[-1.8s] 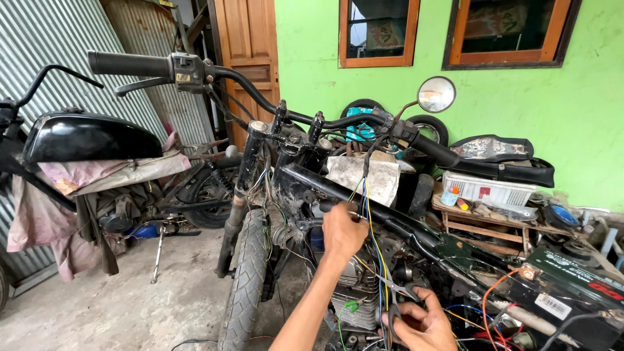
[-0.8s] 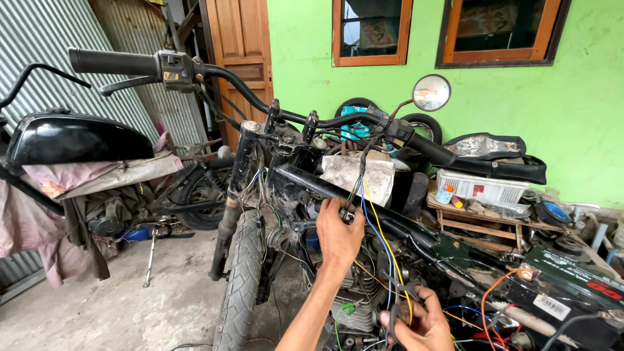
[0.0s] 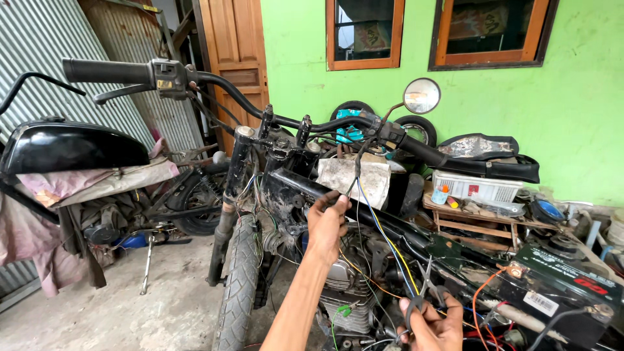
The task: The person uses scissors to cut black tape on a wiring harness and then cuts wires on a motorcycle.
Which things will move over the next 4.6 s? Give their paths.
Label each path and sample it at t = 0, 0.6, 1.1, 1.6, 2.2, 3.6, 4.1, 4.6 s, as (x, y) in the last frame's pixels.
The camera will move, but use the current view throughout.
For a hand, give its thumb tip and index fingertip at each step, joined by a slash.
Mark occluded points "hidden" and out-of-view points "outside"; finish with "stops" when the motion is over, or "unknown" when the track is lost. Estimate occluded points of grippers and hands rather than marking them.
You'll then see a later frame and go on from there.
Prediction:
black-handled scissors: (426, 287) (421, 287) (423, 288) (379, 308) (359, 316) hidden hidden (457, 256)
yellow and blue wire bundle: (393, 248) (393, 248) (393, 248) (355, 266) (341, 266) (375, 258) (341, 250) (323, 243)
left hand: (346, 198)/(341, 193) (337, 216)/(348, 225) (316, 233)/(317, 240) (360, 200)/(365, 209) (342, 183)/(355, 187) (355, 179)/(354, 175) (354, 175)/(355, 173) (353, 172)/(357, 178)
right hand: (406, 301)/(436, 292) (401, 303)/(432, 291) (401, 305)/(425, 293) (365, 321)/(390, 299) (360, 314)/(366, 307) unknown

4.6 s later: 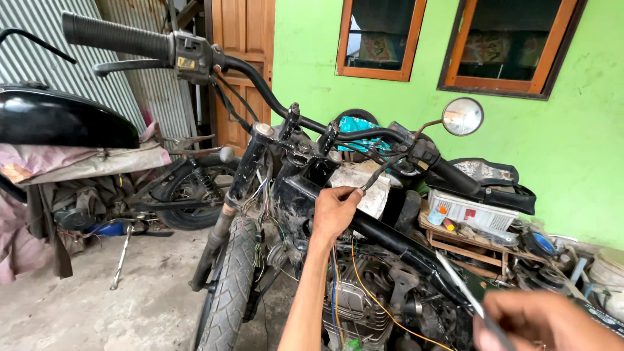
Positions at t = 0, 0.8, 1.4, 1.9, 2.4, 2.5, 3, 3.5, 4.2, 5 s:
black-handled scissors: (478, 307) (393, 204) (380, 202) (380, 206) (383, 204) (384, 205) (382, 208) (383, 207) (384, 201) (372, 188)
black-taped wiring harness: (370, 182) (366, 180) (370, 172) (366, 174) (372, 174) (372, 174) (370, 179) (369, 180) (370, 179) (357, 185)
yellow and blue wire bundle: (336, 288) (340, 284) (341, 285) (341, 285) (337, 283) (336, 285) (334, 288) (333, 297) (334, 302) (326, 302)
left hand: (360, 191)/(362, 197) (351, 187)/(359, 190) (345, 179)/(355, 189) (347, 184)/(354, 188) (355, 190)/(356, 193) (355, 192)/(357, 194) (355, 194)/(356, 198) (349, 196)/(354, 191) (353, 198)/(354, 197) (347, 207)/(350, 202)
right hand: (469, 345)/outside (391, 200)/(398, 225) (375, 204)/(380, 226) (375, 210)/(378, 228) (381, 209)/(383, 228) (381, 209)/(387, 228) (378, 213)/(390, 232) (379, 210)/(393, 231) (371, 200)/(394, 214) (359, 186)/(388, 209)

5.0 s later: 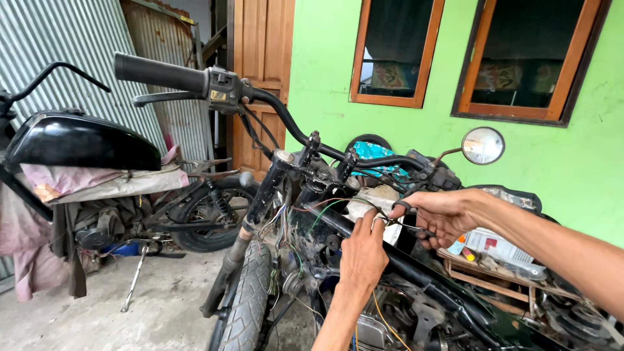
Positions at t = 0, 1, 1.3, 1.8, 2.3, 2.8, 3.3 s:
black-handled scissors: (403, 216) (409, 222) (407, 221) (408, 221) (409, 232) (439, 267) outside
black-taped wiring harness: (386, 214) (396, 212) (400, 208) (400, 210) (391, 211) (412, 234) (412, 234)
yellow and blue wire bundle: (355, 336) (359, 336) (361, 339) (361, 342) (358, 340) outside outside
left hand: (376, 236)/(380, 230) (382, 230)/(382, 232) (385, 231)/(384, 233) (383, 234)/(383, 234) (379, 231)/(382, 232) (347, 204)/(356, 201) (23, 99)/(35, 100)
right hand: (390, 215)/(420, 239) (394, 225)/(425, 236) (389, 217)/(422, 234) (395, 226)/(425, 234) (399, 244)/(427, 250) (430, 283)/(417, 275) outside

